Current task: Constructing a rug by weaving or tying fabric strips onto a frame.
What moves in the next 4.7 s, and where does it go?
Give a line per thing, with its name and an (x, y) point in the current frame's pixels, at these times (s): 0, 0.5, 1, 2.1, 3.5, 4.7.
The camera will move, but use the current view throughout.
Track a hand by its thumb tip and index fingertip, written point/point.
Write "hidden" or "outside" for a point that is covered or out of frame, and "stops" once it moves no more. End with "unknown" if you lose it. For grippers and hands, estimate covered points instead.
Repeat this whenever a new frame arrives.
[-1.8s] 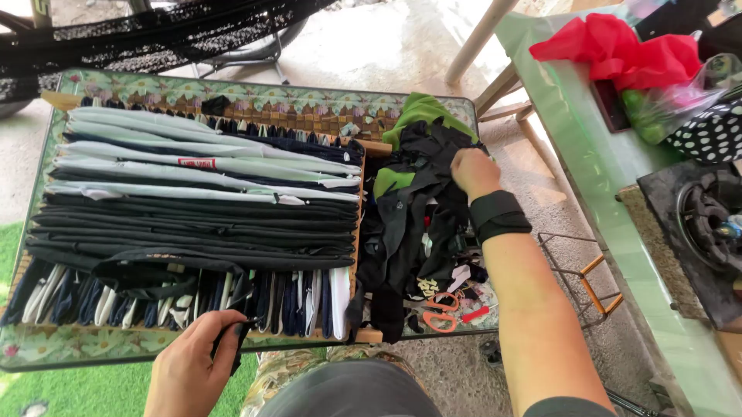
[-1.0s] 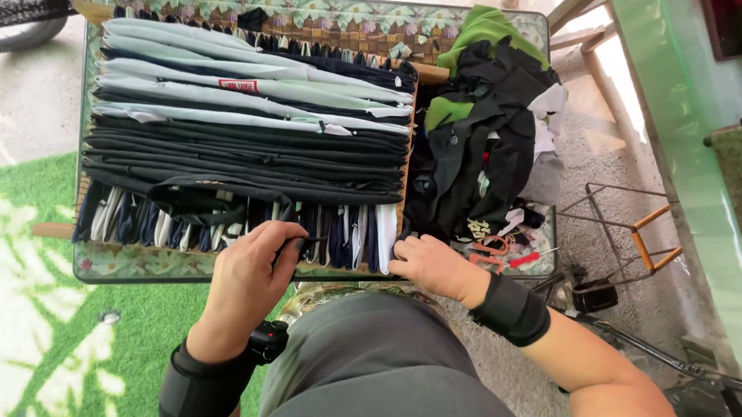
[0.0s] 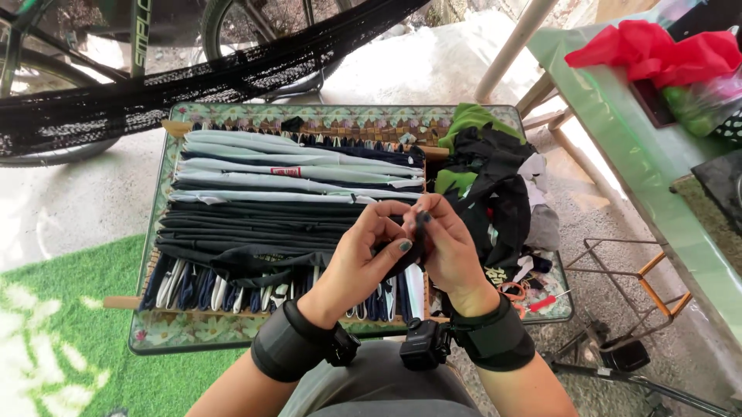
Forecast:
black fabric strip with print: (272, 269) (274, 259) (271, 260) (262, 263) stops
long black fabric strip: (446, 208) (400, 228) (405, 229) (386, 241) (376, 248) (380, 268)
left hand: (406, 244)/(409, 216) (393, 218)/(388, 215) (395, 233)/(393, 226) (379, 231)/(376, 230) (365, 221)/(367, 218) (382, 262)/(378, 256)
right hand: (427, 215)/(421, 210) (411, 230)/(408, 216) (423, 216)/(421, 214) (400, 256)/(402, 249) (391, 280)/(387, 275) (394, 257)/(397, 251)

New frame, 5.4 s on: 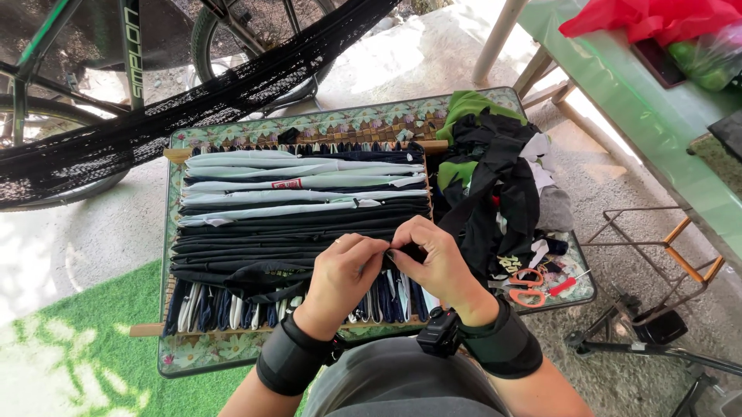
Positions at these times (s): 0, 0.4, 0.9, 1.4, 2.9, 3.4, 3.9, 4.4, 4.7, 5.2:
black fabric strip with print: (269, 278) (268, 278) (274, 273) (272, 272) (278, 263) (278, 260) (281, 257) (281, 259) (276, 265) (275, 267)
long black fabric strip: (400, 249) (389, 252) (391, 248) (397, 255) (398, 259) (400, 260) (406, 254) (410, 261) (398, 259) (398, 255)
left hand: (379, 255)/(385, 245) (380, 251)/(383, 248) (383, 249)/(381, 253) (376, 249)/(370, 221) (379, 259)/(392, 251) (398, 270)/(390, 269) (403, 265)/(415, 255) (403, 278)/(399, 280) (388, 277)/(396, 271) (380, 278)/(387, 282)
right hand: (394, 256)/(397, 247) (397, 252)/(396, 246) (398, 266)/(401, 262) (410, 281)/(415, 277) (417, 266)/(414, 257) (407, 271)/(410, 256) (418, 259)/(418, 249) (412, 259)/(420, 243) (409, 257)/(427, 249) (397, 275)/(400, 265)

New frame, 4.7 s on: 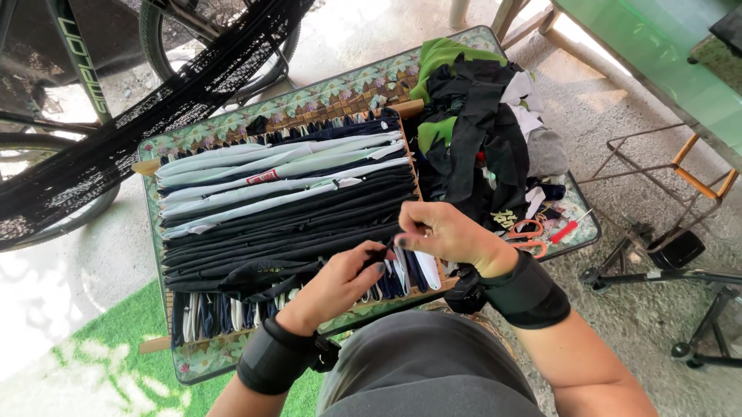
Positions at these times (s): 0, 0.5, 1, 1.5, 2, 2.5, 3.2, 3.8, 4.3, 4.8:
orange-handled scissors: (522, 237) (522, 237) (522, 237) (522, 237) (522, 237) (522, 237) (522, 237) (522, 237) (508, 242) (504, 247)
black fabric strip with print: (264, 276) (263, 279) (263, 282) (262, 284) (271, 283) (283, 283) (295, 280) (316, 274) (322, 262) (347, 261)
long black fabric strip: (390, 248) (388, 244) (376, 253) (373, 248) (393, 247) (412, 240) (424, 233) (465, 225) (475, 181) (486, 175)
left hand: (381, 268)/(389, 260) (373, 271)/(382, 273) (369, 255)/(369, 253) (367, 237)/(359, 245) (380, 253)/(385, 248) (410, 273)/(407, 270) (406, 256)/(414, 247) (457, 247)/(446, 252) (426, 215)/(425, 206) (447, 208)/(446, 206)
right hand: (400, 244)/(417, 232) (390, 264)/(392, 253) (382, 273)/(385, 263) (383, 272)/(386, 269) (401, 255)/(395, 242) (406, 219)/(418, 214) (427, 212)/(436, 208) (459, 192)/(468, 192) (548, 219)/(550, 214) (542, 244)/(537, 228)

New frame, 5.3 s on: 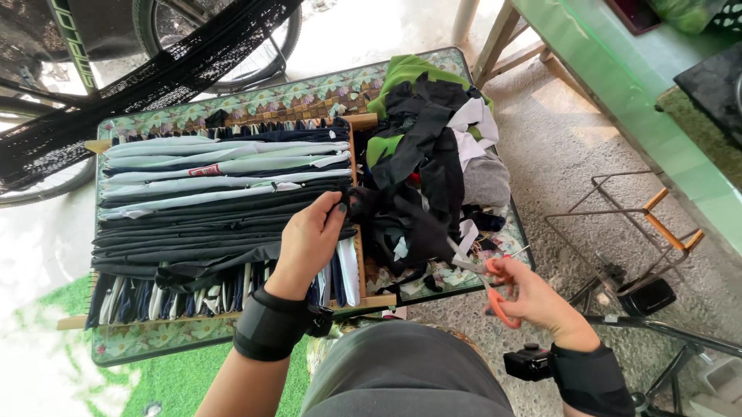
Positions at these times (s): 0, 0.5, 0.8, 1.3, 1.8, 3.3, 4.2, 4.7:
orange-handled scissors: (489, 281) (546, 280) (469, 252) (450, 249) (454, 254) (427, 236) (422, 245) (530, 279)
black fabric strip with print: (209, 266) (207, 269) (216, 271) (218, 265) (220, 260) (212, 271) (219, 272) (251, 260)
long black fabric strip: (392, 174) (391, 168) (404, 169) (408, 167) (412, 165) (408, 165) (408, 171) (305, 172)
left hand: (341, 209)/(340, 196) (342, 203)/(349, 180) (390, 219)/(397, 203) (413, 232)/(410, 228) (408, 228)/(415, 220) (382, 224)/(394, 220) (385, 222)/(398, 226) (215, 200)/(223, 179)
right hand: (491, 298)/(487, 272) (563, 310)/(583, 279) (481, 273)/(481, 252) (463, 277)/(466, 257) (458, 280)/(460, 277) (429, 264)/(442, 253) (417, 272)/(432, 262) (540, 292)/(542, 272)

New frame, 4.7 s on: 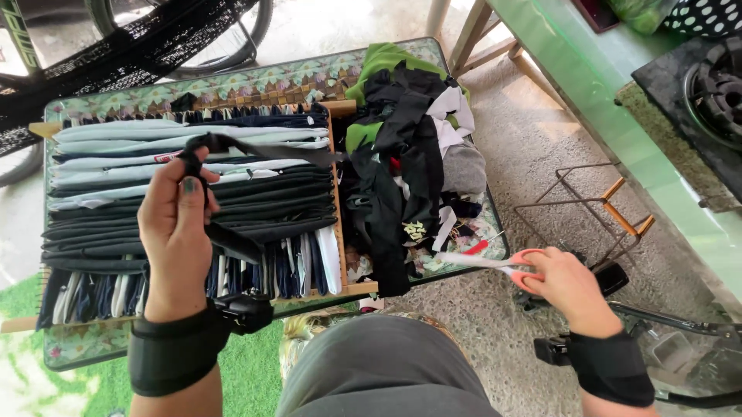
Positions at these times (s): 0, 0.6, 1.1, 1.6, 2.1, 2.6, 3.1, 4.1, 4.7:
orange-handled scissors: (504, 266) (474, 220) (433, 219) stops
black fabric strip with print: (232, 243) (167, 265) (218, 244) (139, 259) (189, 251) (194, 247) (195, 238) (196, 242) (194, 244)
long black fabric strip: (290, 153) (335, 189) (429, 190) (331, 204) (334, 228) (376, 199) (380, 191) (383, 186) (374, 203)
left hand: (193, 179)/(202, 157) (300, 229)/(304, 211) (345, 259)/(347, 226) (253, 252)/(261, 233) (295, 248)/(303, 238) (331, 221)/(330, 227) (313, 222)/(310, 221) (311, 227)/(317, 229) (304, 233)/(320, 225)
right hand: (515, 278)/(517, 259) (476, 240)/(481, 223) (448, 188)/(426, 170) (441, 173)/(421, 131) (343, 240)/(337, 229) (334, 224)/(333, 217) (327, 225)/(327, 217) (329, 229)/(326, 226) (324, 265)/(323, 241)

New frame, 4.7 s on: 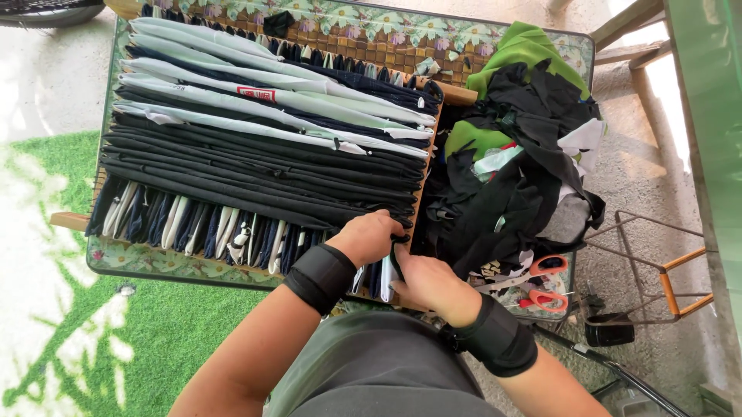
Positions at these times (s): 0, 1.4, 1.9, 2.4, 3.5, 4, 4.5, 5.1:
black fabric strip with print: (267, 211) (265, 201) (371, 249) (288, 232) (311, 221) (263, 199) stops
long black fabric strip: (475, 237) (505, 238) (500, 264) (265, 262) (226, 226) (224, 210) (214, 215) (234, 238)
black fabric scrap: hidden hidden hidden hidden hidden hidden (486, 233) (494, 246)
left hand: (384, 238)/(402, 233) (342, 261)/(350, 267) (300, 237)/(329, 229) (194, 252)/(219, 242) (102, 187)/(118, 170) (123, 188)/(107, 149) (377, 217)/(369, 208) (362, 232)/(378, 224)
right hand: (396, 284)/(401, 255) (392, 276)/(406, 244) (445, 314)/(450, 306) (309, 287)/(315, 273) (362, 280)/(365, 267) (420, 245)/(440, 220) (478, 252)/(496, 239) (499, 266)/(499, 256)

